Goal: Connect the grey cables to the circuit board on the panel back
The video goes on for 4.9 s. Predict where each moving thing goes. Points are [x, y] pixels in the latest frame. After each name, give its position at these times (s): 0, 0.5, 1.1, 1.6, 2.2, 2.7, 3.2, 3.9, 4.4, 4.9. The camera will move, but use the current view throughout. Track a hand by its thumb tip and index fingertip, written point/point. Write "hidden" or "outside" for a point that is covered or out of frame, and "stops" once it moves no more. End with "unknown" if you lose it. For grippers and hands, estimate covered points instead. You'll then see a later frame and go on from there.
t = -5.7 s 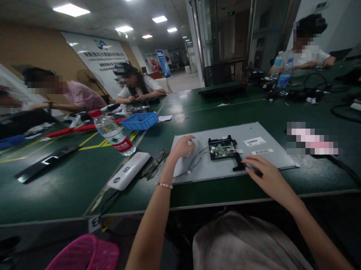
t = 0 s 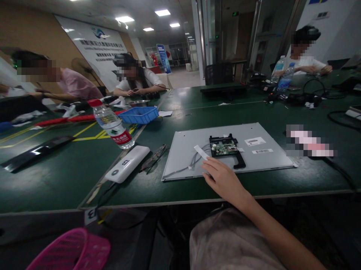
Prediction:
white tape strip on grey cables: [201, 152] [201, 152] [201, 152] [201, 152] [194, 146] [191, 143] [193, 148] [192, 144] stops
right hand: [206, 174]/[199, 168] [207, 174]/[199, 169] [207, 175]/[199, 169] [221, 173]/[215, 165] [218, 179]/[215, 170] [234, 162]/[228, 154] [242, 150]/[238, 146] [243, 151]/[239, 150] [250, 139]/[248, 136] [225, 136]/[225, 137]

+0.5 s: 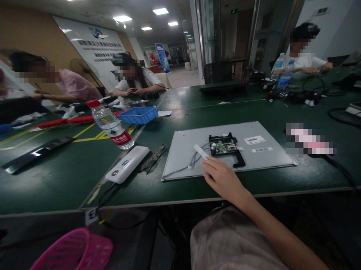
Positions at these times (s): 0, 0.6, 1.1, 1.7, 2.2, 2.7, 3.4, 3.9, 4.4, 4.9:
white tape strip on grey cables: [201, 151] [201, 151] [201, 151] [193, 146] [189, 142] [192, 147] [190, 143] stops
right hand: [206, 174]/[199, 169] [206, 174]/[199, 168] [220, 173]/[214, 164] [217, 178]/[214, 169] [233, 161]/[227, 154] [241, 149]/[237, 145] [242, 150]/[239, 148] [249, 138]/[248, 135] [225, 136]/[224, 136] [236, 131]/[235, 131]

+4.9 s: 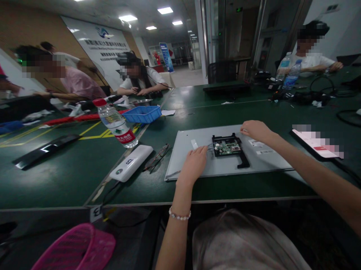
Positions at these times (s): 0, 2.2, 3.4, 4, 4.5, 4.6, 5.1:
left hand: [204, 156]/[210, 148] [247, 214]/[275, 201] [223, 155]/[220, 133] stops

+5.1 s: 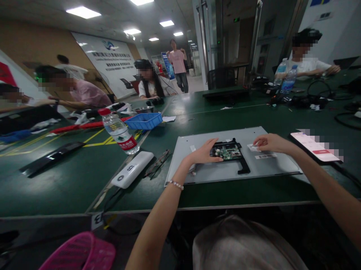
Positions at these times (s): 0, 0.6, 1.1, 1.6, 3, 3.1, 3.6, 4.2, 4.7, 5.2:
white tape strip on grey cables: [193, 149] [193, 149] [193, 149] [193, 149] [195, 153] [197, 153] [200, 157] stops
left hand: [222, 161]/[219, 139] [222, 161]/[220, 138] [234, 159]/[237, 143] [239, 160]/[243, 153] [192, 143]/[194, 144] [194, 142]/[195, 143] [199, 147]/[200, 146] [207, 168]/[201, 158] [202, 147]/[199, 151] [199, 154]/[202, 151]
right hand: [258, 149]/[254, 146] [248, 148]/[245, 148] [246, 150]/[243, 151] [244, 154]/[242, 152] [243, 152]/[240, 153] [243, 152]/[240, 153] [244, 150]/[241, 151] [243, 151]/[241, 152] [245, 142]/[243, 142] [228, 142]/[225, 143]

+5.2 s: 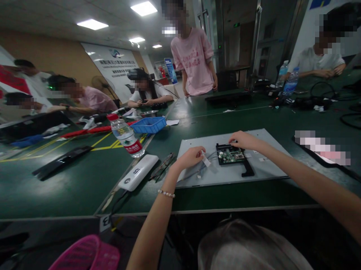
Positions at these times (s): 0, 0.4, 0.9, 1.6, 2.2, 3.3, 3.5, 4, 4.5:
left hand: [204, 156]/[206, 153] [197, 150]/[201, 151] [197, 150]/[201, 145] [204, 152]/[206, 148] [204, 153]/[207, 148] stops
right hand: [232, 144]/[229, 145] [239, 135]/[236, 136] [250, 143]/[246, 142] [251, 156]/[250, 156] [253, 144]/[250, 140] [223, 141]/[222, 142] [224, 144]/[222, 145] [224, 141]/[223, 143] [256, 144]/[252, 141]

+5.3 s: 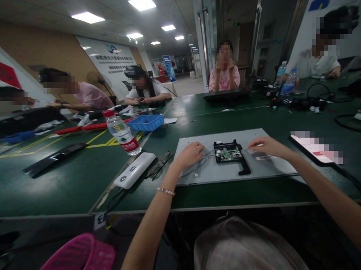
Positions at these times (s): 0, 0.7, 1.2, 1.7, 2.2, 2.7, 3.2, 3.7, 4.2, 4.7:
left hand: [203, 154]/[206, 149] [203, 154]/[206, 149] [195, 150]/[198, 145] [198, 143]/[200, 142] [202, 152]/[204, 149] [208, 165]/[206, 152] [208, 164]/[206, 152] [207, 159]/[206, 152] [202, 157]/[205, 154] [195, 149]/[198, 145]
right hand: [253, 149]/[249, 150] [246, 153]/[239, 148] [248, 151]/[241, 146] [248, 151]/[240, 144] [248, 152]/[241, 144] [249, 152]/[241, 145] [253, 151]/[252, 140] [253, 151]/[252, 140] [248, 156]/[242, 150] [258, 148]/[256, 146]

